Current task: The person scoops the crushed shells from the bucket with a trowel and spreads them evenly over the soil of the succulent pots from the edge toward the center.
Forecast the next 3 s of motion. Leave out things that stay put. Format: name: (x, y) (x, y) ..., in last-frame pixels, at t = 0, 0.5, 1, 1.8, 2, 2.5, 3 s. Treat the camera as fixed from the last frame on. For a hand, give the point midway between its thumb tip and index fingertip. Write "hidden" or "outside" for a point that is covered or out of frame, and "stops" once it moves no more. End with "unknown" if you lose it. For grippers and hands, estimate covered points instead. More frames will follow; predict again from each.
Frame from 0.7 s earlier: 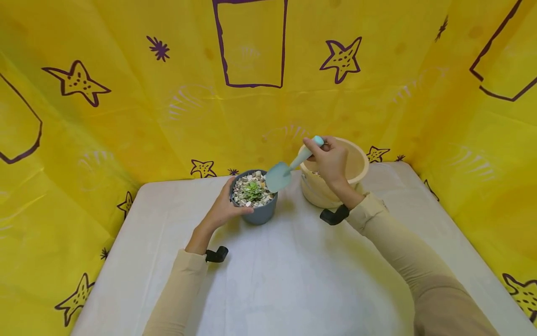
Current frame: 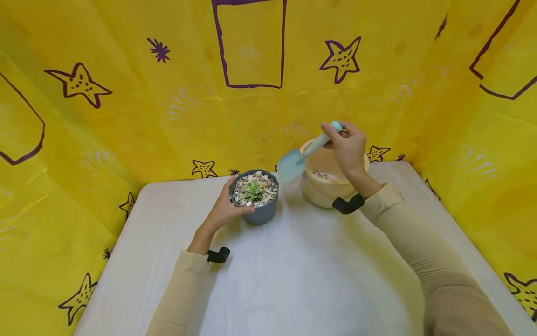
light blue trowel: (305, 156) (322, 143) (336, 140) (334, 153) (332, 156) (331, 160) (332, 162)
right hand: (322, 125) (345, 110) (358, 105) (349, 123) (345, 127) (341, 134) (343, 138)

